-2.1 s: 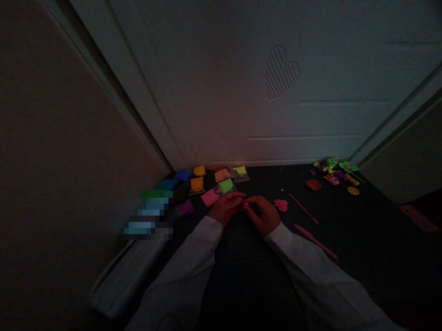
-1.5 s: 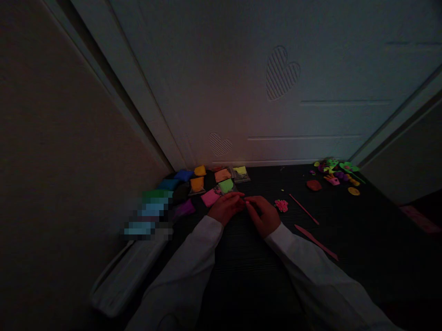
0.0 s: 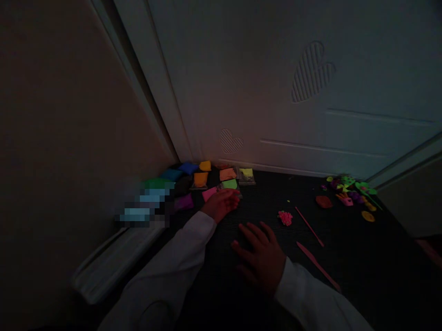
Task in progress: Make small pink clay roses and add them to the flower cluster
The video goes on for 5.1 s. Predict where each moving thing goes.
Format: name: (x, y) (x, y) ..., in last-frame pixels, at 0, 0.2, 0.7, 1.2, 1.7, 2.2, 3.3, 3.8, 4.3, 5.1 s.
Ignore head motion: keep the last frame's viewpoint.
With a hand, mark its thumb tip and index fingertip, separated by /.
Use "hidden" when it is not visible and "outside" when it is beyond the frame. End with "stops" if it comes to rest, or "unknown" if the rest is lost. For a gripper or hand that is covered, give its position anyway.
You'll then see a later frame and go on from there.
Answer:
right hand: (242, 265)/(236, 241) (242, 263)/(239, 234) (240, 260)/(238, 231) (236, 268)/(233, 236) (238, 259)/(238, 230) (243, 255)/(243, 227) (239, 258)/(237, 230) (241, 251)/(242, 225) (235, 257)/(235, 232) (242, 250)/(244, 224)

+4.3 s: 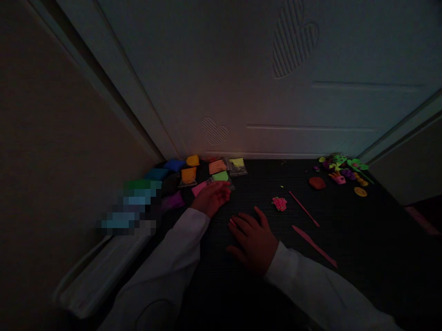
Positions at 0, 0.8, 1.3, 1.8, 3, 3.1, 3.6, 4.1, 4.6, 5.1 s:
small pink clay piece: (232, 222) (236, 224) (235, 224) (235, 223) (241, 222) (241, 222) (241, 226) (242, 220) (242, 205) (240, 198)
left hand: (222, 184)/(228, 184) (222, 185)/(228, 184) (222, 185)/(227, 184) (222, 185)/(227, 184) (222, 185)/(228, 184) (222, 185)/(228, 184) (223, 185)/(228, 184) (225, 186)/(230, 186) (235, 198)/(241, 195) (237, 199)/(239, 194)
right hand: (229, 251)/(228, 226) (236, 243)/(237, 216) (228, 263)/(228, 227) (232, 252)/(234, 221) (247, 228)/(240, 220) (247, 226)/(241, 221) (243, 236)/(241, 219) (248, 225)/(245, 222) (246, 209)/(244, 206) (245, 200)/(242, 197)

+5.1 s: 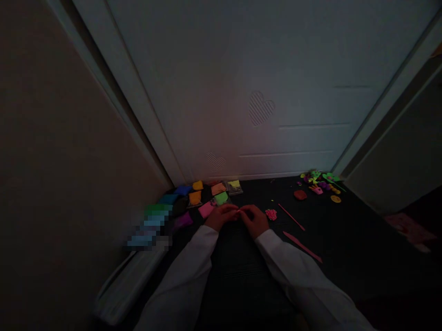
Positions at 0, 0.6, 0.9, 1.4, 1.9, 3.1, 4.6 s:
small pink clay piece: (239, 211) (241, 207) (243, 206) (243, 214) (235, 205) stops
left hand: (236, 211)/(238, 208) (239, 210)/(239, 205) (239, 211)/(242, 207) (242, 215)/(243, 211) (234, 207)/(233, 202) (232, 204)/(232, 200) (235, 206)/(234, 202)

